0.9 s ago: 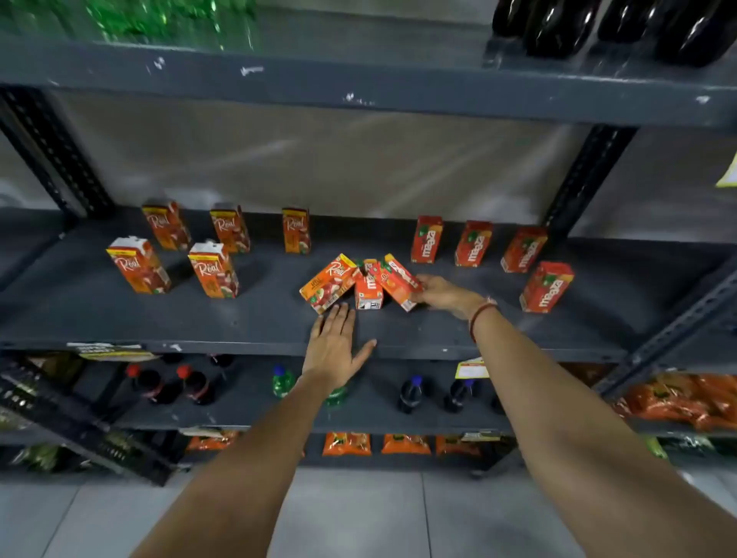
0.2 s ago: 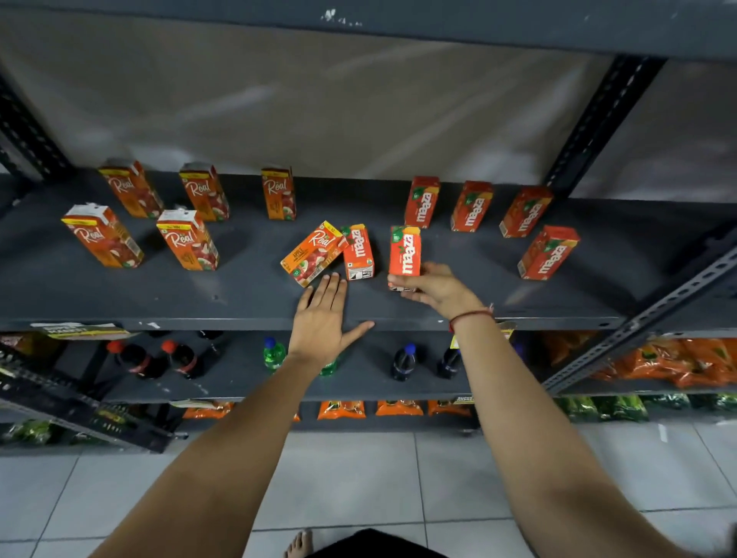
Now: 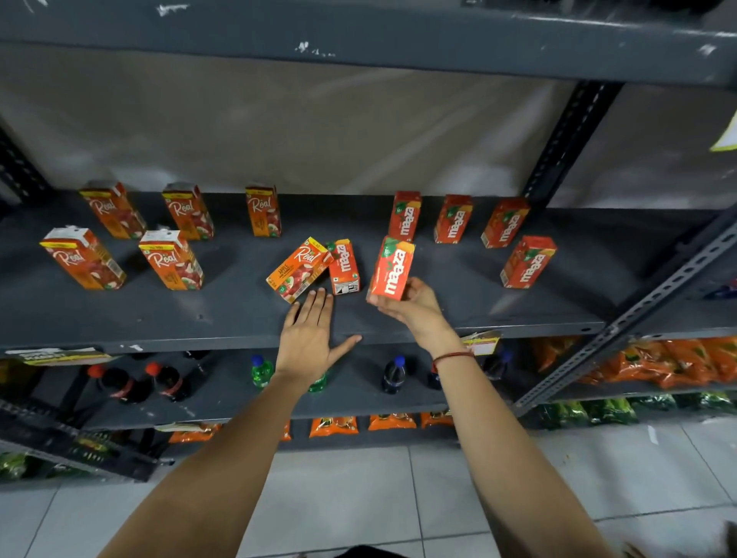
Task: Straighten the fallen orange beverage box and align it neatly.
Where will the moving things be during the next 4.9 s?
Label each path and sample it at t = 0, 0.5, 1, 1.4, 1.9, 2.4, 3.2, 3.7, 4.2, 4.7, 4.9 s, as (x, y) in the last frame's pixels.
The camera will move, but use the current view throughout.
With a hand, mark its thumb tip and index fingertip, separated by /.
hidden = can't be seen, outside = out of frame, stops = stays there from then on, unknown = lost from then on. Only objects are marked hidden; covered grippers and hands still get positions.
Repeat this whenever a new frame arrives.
orange Maaza juice box: (391, 270) (376, 278) (462, 266) (478, 260) stops
orange Maaza juice box: (343, 267) (343, 267) (343, 267) (343, 267) (343, 267) (340, 264) (345, 273) (406, 264) (423, 262) stops
left hand: (358, 332)/(324, 296) (359, 330)/(325, 301) (359, 330)/(323, 304) (361, 329)/(325, 298) (359, 333)/(325, 297) (358, 333)/(325, 294) (355, 335)/(322, 300) (358, 334)/(325, 302) (360, 332)/(326, 296) (276, 321)/(274, 316) (231, 307)/(231, 299)
right hand: (369, 302)/(388, 285) (355, 311)/(379, 288) (446, 295)/(465, 272) (463, 289)/(476, 270) (347, 281)/(360, 281) (325, 281)/(344, 272) (330, 309)/(350, 286) (400, 296)/(415, 270) (415, 289)/(425, 270) (311, 287)/(320, 292) (280, 272)/(304, 283)

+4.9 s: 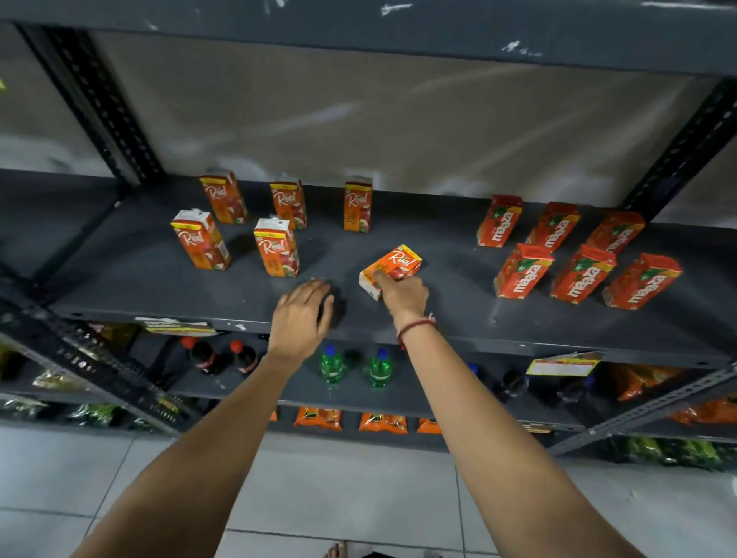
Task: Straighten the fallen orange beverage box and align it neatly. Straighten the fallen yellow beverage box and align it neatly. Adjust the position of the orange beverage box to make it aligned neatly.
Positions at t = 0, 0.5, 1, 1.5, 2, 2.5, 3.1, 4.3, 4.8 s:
yellow-orange Real juice box: (390, 269) (377, 266) (361, 274) (357, 276) (364, 265) (353, 258) (350, 256) stops
left hand: (327, 299)/(323, 291) (320, 306)/(317, 291) (318, 307)/(315, 293) (319, 307)/(315, 293) (320, 307)/(316, 293) (319, 307)/(316, 292) (318, 308)/(317, 292) (530, 304)/(495, 271) (524, 295)/(499, 286)
right hand: (375, 269)/(392, 282) (352, 268)/(383, 273) (344, 299)/(374, 283) (341, 303)/(360, 291) (347, 294)/(371, 278) (339, 284)/(359, 258) (337, 282)/(354, 255) (543, 294)/(587, 282) (548, 294)/(576, 279)

